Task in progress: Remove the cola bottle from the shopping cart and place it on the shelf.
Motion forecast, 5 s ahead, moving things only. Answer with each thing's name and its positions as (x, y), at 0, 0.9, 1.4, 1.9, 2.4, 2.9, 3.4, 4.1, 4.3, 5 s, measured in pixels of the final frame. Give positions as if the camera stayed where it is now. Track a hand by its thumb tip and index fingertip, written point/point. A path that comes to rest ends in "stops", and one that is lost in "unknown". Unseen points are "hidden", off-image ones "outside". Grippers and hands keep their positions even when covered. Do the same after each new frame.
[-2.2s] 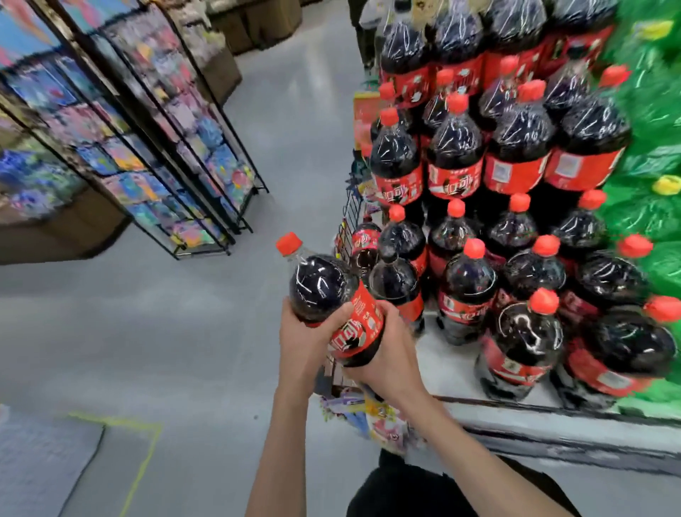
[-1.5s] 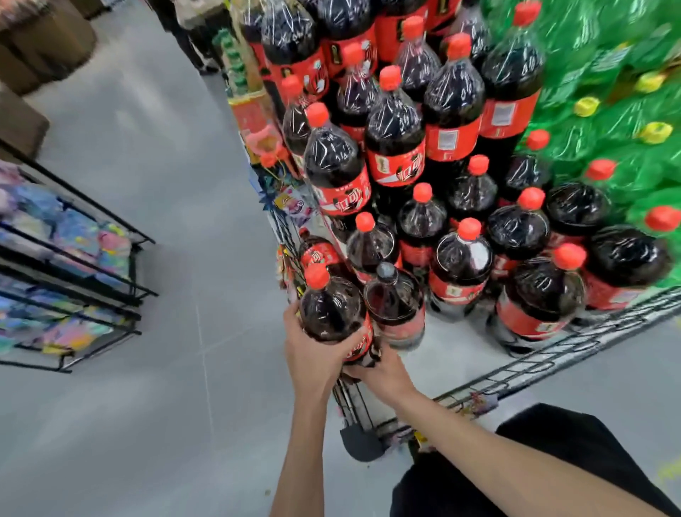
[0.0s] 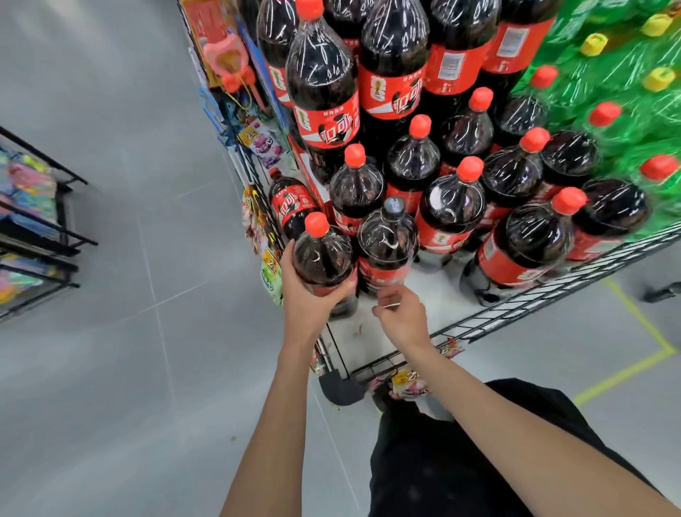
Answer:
large red-capped cola bottle: (325, 264) (330, 280) stops
left hand: (358, 282)/(304, 240) (412, 300)/(352, 298) outside outside outside outside outside outside outside outside
right hand: (375, 309)/(378, 297) (448, 297)/(450, 292) outside outside outside outside outside outside outside outside

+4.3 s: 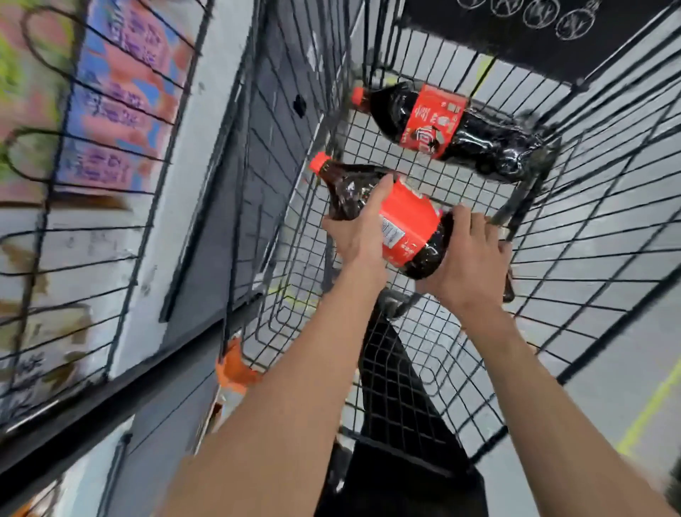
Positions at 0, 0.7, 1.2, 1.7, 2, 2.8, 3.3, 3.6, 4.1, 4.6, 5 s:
large red-capped cola bottle: (406, 224) outside outside outside outside outside outside outside outside stops
left hand: (399, 181)/(343, 213) outside outside outside outside outside outside outside outside outside outside
right hand: (414, 285)/(454, 216) outside outside outside outside outside outside outside outside outside outside

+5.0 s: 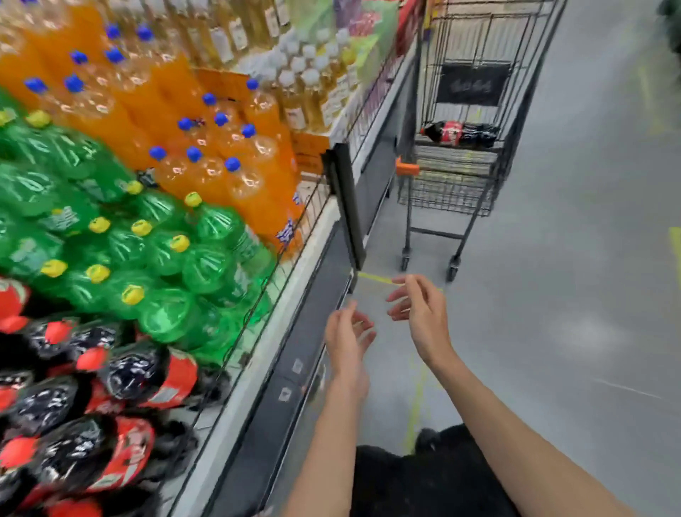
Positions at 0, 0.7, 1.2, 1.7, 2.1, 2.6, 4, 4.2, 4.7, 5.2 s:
large red-capped cola bottle: (460, 134) (460, 134) (460, 134) (460, 134) (455, 133) (449, 148) (435, 148) (432, 173) (403, 275) (229, 473)
left hand: (355, 309)/(357, 314) (468, 124)/(474, 125) (472, 72)/(475, 75) (467, 77)/(471, 80) (460, 104)/(457, 126) (457, 118)/(452, 137) (474, 91)/(448, 125) (478, 112)/(449, 150) (472, 188)/(442, 260) (240, 404)/(202, 498)
right hand: (407, 280)/(391, 288) (531, 135)/(514, 144) (527, 71)/(513, 82) (490, 81)/(489, 83) (472, 115)/(472, 117) (468, 135)/(467, 126) (488, 132)/(459, 117) (498, 159)/(461, 137) (498, 258)/(429, 232) (324, 448)/(242, 411)

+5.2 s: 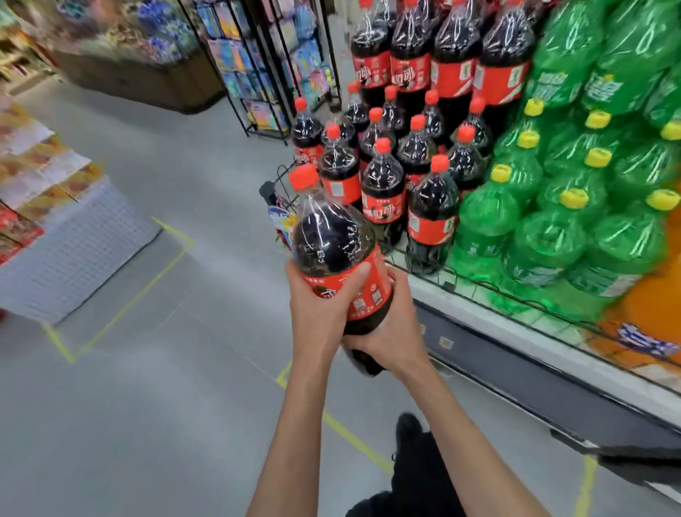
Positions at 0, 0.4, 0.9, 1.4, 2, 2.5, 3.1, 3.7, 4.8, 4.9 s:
large red-capped cola bottle: (340, 267) (273, 172) (260, 119) (283, 122) (295, 150) (296, 141) (293, 143) (298, 150) stops
large red-capped cola bottle: (383, 194) (383, 194) (383, 194) (383, 194) (383, 194) (383, 194) (383, 194) (374, 191) (365, 185) (365, 185)
left hand: (367, 263)/(319, 245) (289, 164)/(259, 164) (268, 124)/(253, 112) (293, 138)/(283, 117) (304, 166)/(295, 143) (309, 168)/(303, 147) (308, 167)/(300, 149) (316, 180)/(304, 160) (318, 184)/(306, 160) (322, 187)/(310, 162)
right hand: (337, 338)/(376, 272) (276, 231)/(310, 182) (255, 169)/(286, 135) (276, 160)/(308, 138) (304, 196)/(318, 187) (303, 195)/(310, 203) (326, 104)/(329, 113) (362, 180)/(395, 151) (330, 152)/(349, 146) (331, 153)/(350, 146)

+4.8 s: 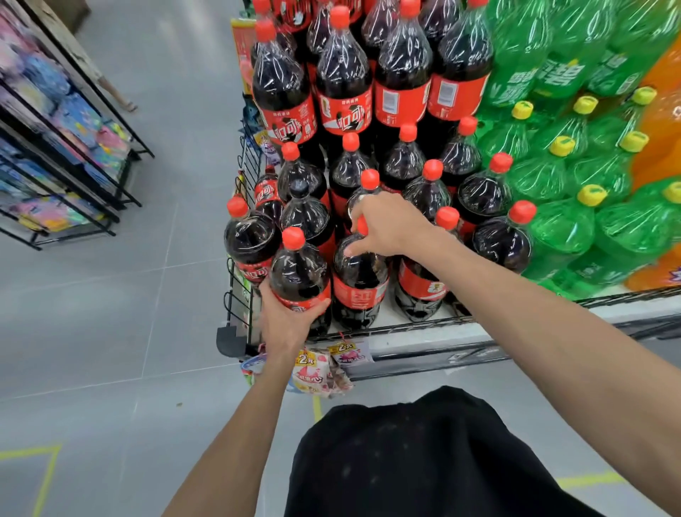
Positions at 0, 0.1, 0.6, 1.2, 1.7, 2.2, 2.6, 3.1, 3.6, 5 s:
large red-capped cola bottle: (360, 277) (365, 276) (372, 274) (369, 269) (379, 269) (380, 279) (378, 279) (378, 278) (370, 265) (370, 265)
large red-capped cola bottle: (424, 277) (424, 277) (424, 277) (435, 272) (435, 265) (435, 265) (435, 265) (430, 272) stops
large red-capped cola bottle: (498, 247) (498, 247) (498, 247) (498, 247) (498, 247) (495, 268) stops
left hand: (329, 300)/(280, 274) (336, 300)/(288, 273) (347, 300)/(290, 277) (396, 298)/(372, 302) (397, 296)/(358, 273) (374, 286)/(375, 232) (380, 284)/(374, 225) (413, 237)/(387, 210) (389, 190)/(358, 188) (324, 210)/(313, 185)
right hand: (344, 256)/(363, 235) (350, 257)/(363, 234) (382, 268)/(375, 214) (428, 282)/(422, 233) (454, 259)/(442, 204) (511, 275)/(515, 226) (501, 278)/(495, 219) (429, 267)/(424, 232) (479, 202)/(483, 175) (323, 219)/(324, 182)

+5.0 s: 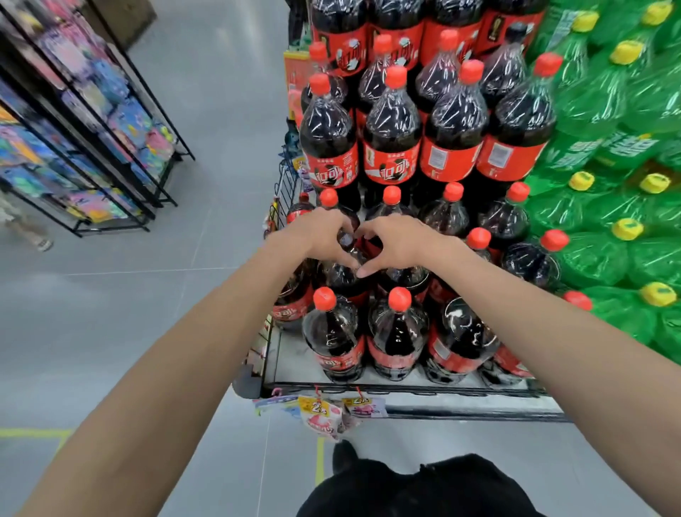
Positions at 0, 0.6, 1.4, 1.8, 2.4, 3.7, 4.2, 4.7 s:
large red-capped cola bottle: (292, 298) (279, 290) (293, 282) stops
smaller cola bottle: (301, 213) (301, 213) (301, 213) (301, 213) (301, 244) (286, 231) (286, 226) (289, 220)
left hand: (356, 266)/(347, 235) (299, 262)/(278, 250) (292, 243)/(277, 232) (256, 192)/(266, 208) (311, 202)/(304, 200) (291, 234)/(294, 199) (299, 213)/(301, 197) (305, 187)/(297, 184)
right hand: (355, 278)/(359, 235) (319, 281)/(331, 243) (299, 253)/(322, 230) (288, 210)/(295, 220) (283, 210)/(290, 221) (259, 216)/(267, 239) (271, 209)/(278, 225) (379, 217)/(386, 195)

